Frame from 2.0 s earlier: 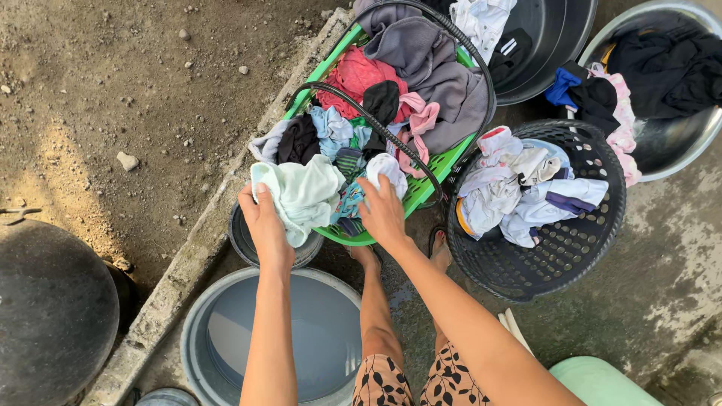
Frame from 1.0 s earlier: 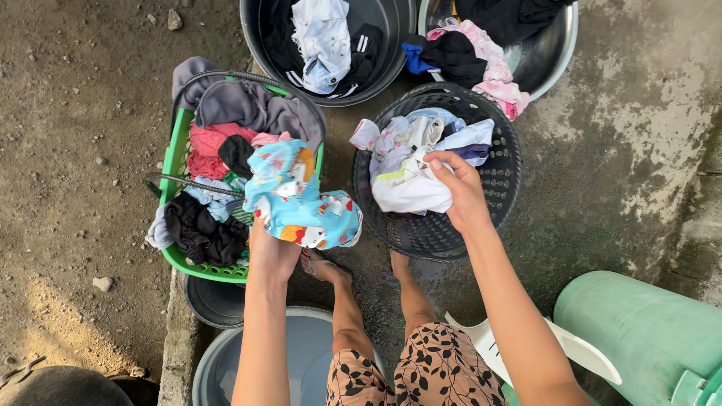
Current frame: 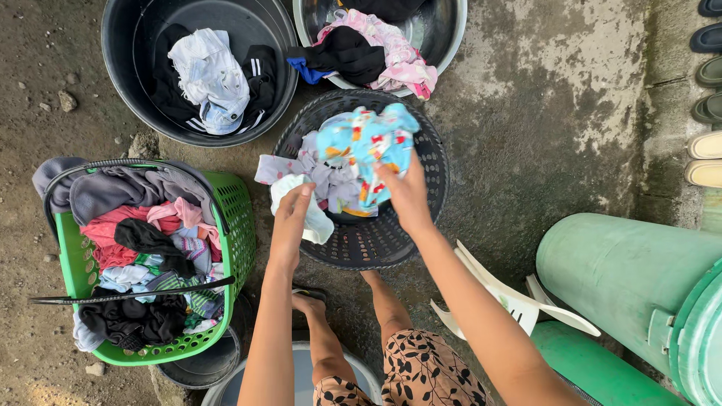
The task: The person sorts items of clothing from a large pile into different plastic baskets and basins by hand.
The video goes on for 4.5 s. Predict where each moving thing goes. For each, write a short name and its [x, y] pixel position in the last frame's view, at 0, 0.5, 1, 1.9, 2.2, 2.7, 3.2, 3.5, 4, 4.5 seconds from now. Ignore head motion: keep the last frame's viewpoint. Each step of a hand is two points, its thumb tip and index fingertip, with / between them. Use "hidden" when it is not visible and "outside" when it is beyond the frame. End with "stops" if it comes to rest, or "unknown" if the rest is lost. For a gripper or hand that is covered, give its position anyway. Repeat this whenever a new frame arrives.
small mint green cloth: [307, 210] [342, 217] [334, 209] stops
blue cartoon-print garment: [370, 144] [416, 75] [328, 51] stops
dark charcoal shorts: [133, 319] [133, 319] [133, 319] [127, 311] [64, 353] outside outside outside outside outside
large gray sweatshirt: [124, 189] [124, 189] [124, 189] [124, 189] [124, 189] [124, 189] [124, 189] [124, 189] [124, 189] [150, 173]
coral red garment: [113, 231] [113, 231] [113, 231] [113, 231] [113, 231] [113, 231] [113, 231] [113, 231] [113, 231] [124, 243]
left hand: [305, 193]/[314, 188] [334, 220]/[336, 212] [214, 257]/[204, 244] [162, 345]/[168, 338] [141, 357]/[113, 345] [64, 334]/[20, 321] [109, 262]/[116, 245] [144, 249]/[146, 234] [162, 230]/[155, 220] [165, 264]/[164, 255]
right hand: [375, 166]/[383, 144] [426, 80]/[430, 69] [274, 216]/[271, 217] [166, 310]/[166, 298] [143, 308]/[134, 314] [135, 295]/[124, 272] [74, 48]/[57, 44] outside [137, 187]/[127, 181] [174, 205]/[173, 188]

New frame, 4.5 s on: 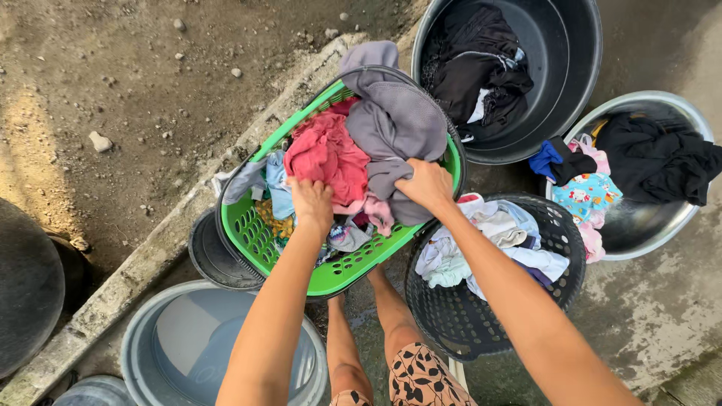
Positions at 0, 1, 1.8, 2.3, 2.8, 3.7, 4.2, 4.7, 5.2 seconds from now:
large gray sweatshirt: [397, 133] [615, 67] [563, 70] [542, 71] [496, 97] stops
coral red garment: [327, 158] [362, 155] [362, 155] [362, 155] [345, 141] [509, 229] [656, 162] [648, 140] [648, 140]
light blue and green garment: [278, 186] [278, 186] [278, 186] [278, 186] [278, 186] [278, 186] [278, 186] [278, 186] [346, 189]
left hand: [325, 199]/[325, 188] [344, 133]/[345, 113] [434, 152]/[429, 130] [508, 109]/[503, 96] [317, 179]/[321, 174] [495, 264]/[495, 242] [401, 230]/[401, 220] [302, 217]/[298, 201] [319, 202]/[316, 170]
right hand: [400, 183]/[408, 168] outside unknown

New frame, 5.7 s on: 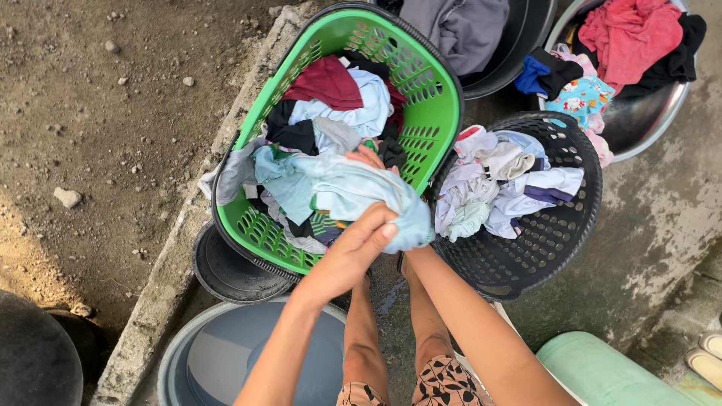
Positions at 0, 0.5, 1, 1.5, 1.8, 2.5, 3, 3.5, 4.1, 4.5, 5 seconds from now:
light blue and green garment: [355, 194] [550, 205] [601, 215] outside [663, 73] stops
pale blue-white shirt: [355, 105] [355, 105] [355, 105] [355, 105] [355, 105] [333, 153] [411, 184] [629, 168] [634, 69] stops
gray garment with pink and navy stripes: [235, 173] [235, 173] [235, 173] [235, 173] [235, 173] [235, 173] [235, 173] [235, 173] [235, 173] [320, 189] [356, 147]
left hand: [389, 228]/[392, 226] [493, 254]/[494, 177] [651, 211]/[636, 193] [593, 159]/[582, 141] [426, 179]/[423, 172] [309, 206]/[289, 176] [399, 182]/[391, 149] [609, 203]/[583, 155] [421, 198]/[416, 186] [282, 194]/[288, 178] [326, 186]/[320, 161]
right hand: [359, 203]/[366, 154] [586, 205]/[558, 173] [632, 230]/[621, 217] outside [564, 125]/[550, 116] [344, 193]/[341, 175] [500, 186]/[471, 173] outside/[702, 150] [556, 145]/[549, 145] [385, 219]/[382, 204] [444, 171]/[430, 161]

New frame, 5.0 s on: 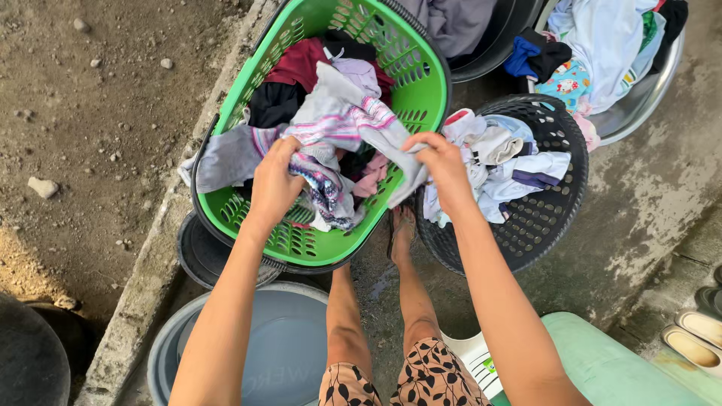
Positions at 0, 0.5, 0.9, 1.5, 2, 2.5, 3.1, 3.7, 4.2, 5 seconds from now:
gray garment with pink and navy stripes: [333, 133] [555, 166] outside [564, 80] stops
white shirt: [330, 165] [330, 165] [330, 165] [330, 165] [320, 177] [413, 185] [614, 212] [544, 178] stops
large black garment: [275, 104] [275, 104] [275, 104] [275, 104] [275, 104] [275, 104] [275, 104] [275, 104] [317, 126] [397, 189]
left hand: [303, 171]/[296, 146] [567, 212]/[573, 160] [552, 190]/[542, 177] [438, 178]/[438, 173] [297, 233]/[294, 231] [361, 214]/[365, 183] [580, 248]/[578, 215] [395, 195]/[393, 187] [308, 201]/[311, 194] [538, 282]/[569, 268]
right hand: [419, 157]/[406, 147] [589, 181]/[562, 158] outside [537, 164]/[547, 145] [338, 187]/[333, 164] [482, 202]/[462, 192] [660, 223]/[651, 202] [460, 172]/[453, 166] [302, 141]/[306, 130] [402, 185]/[420, 151]

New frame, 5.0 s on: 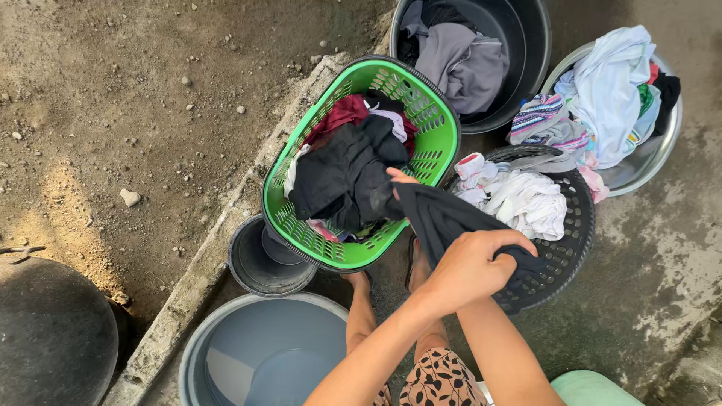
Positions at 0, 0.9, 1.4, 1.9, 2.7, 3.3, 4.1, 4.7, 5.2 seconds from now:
large black garment: [395, 197] [585, 181] [558, 84] [475, 43] [470, 59] stops
peach orange garment: hidden [434, 175] hidden hidden [354, 147] [568, 150] [614, 84] stops
dingy off-white garment: [294, 169] [294, 169] hidden hidden [327, 186] [321, 183] [321, 183] [346, 203] [514, 209]
left hand: [500, 258]/[526, 246] [618, 194]/[628, 137] outside/[634, 2] [490, 35]/[482, 21] [331, 194]/[321, 174] [602, 170]/[607, 109] [358, 209]/[358, 201] [330, 193]/[321, 185] [370, 164]/[375, 156]
right hand: [399, 194]/[416, 167] [582, 249]/[565, 230] [621, 84]/[611, 67] [576, 10]/[572, 2] [380, 164]/[375, 147] [642, 151]/[611, 134] [414, 192]/[405, 188] [378, 207]/[374, 203] [538, 199]/[529, 182]

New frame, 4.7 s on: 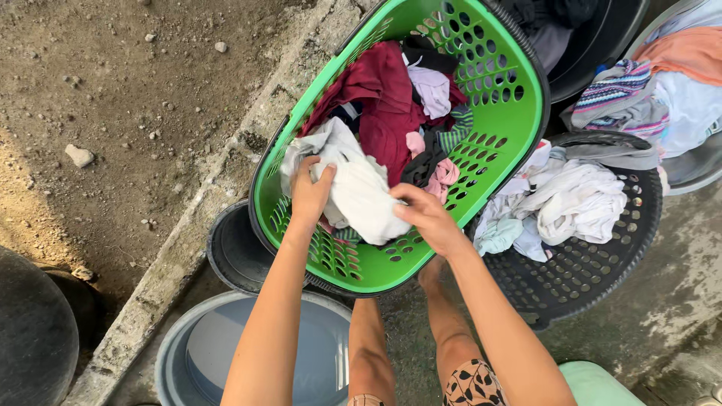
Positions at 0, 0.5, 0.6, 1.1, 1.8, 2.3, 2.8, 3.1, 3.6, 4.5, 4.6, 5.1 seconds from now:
dingy off-white garment: [350, 183] [551, 210] [618, 222] [592, 226] outside outside stops
maroon garment: [378, 101] [378, 101] [389, 103] [411, 148] outside outside [714, 47] stops
pink striped garment: [337, 201] [337, 201] [337, 201] [337, 201] [337, 201] [337, 201] [337, 201] [337, 201] [347, 182] outside outside outside
left hand: [333, 173]/[321, 161] [386, 140]/[393, 130] [392, 150]/[392, 127] [385, 145]/[384, 139] outside outside [531, 154]/[522, 135] [329, 180]/[332, 168] [328, 211]/[332, 194] [647, 215]/[624, 191] [665, 218]/[641, 196] [488, 209]/[481, 198]
right hand: [395, 208]/[389, 201] [598, 215]/[586, 189] [622, 225]/[610, 198] [684, 239]/[679, 213] outside outside outside [456, 160]/[446, 157] [366, 188]/[371, 167] outside outside outside

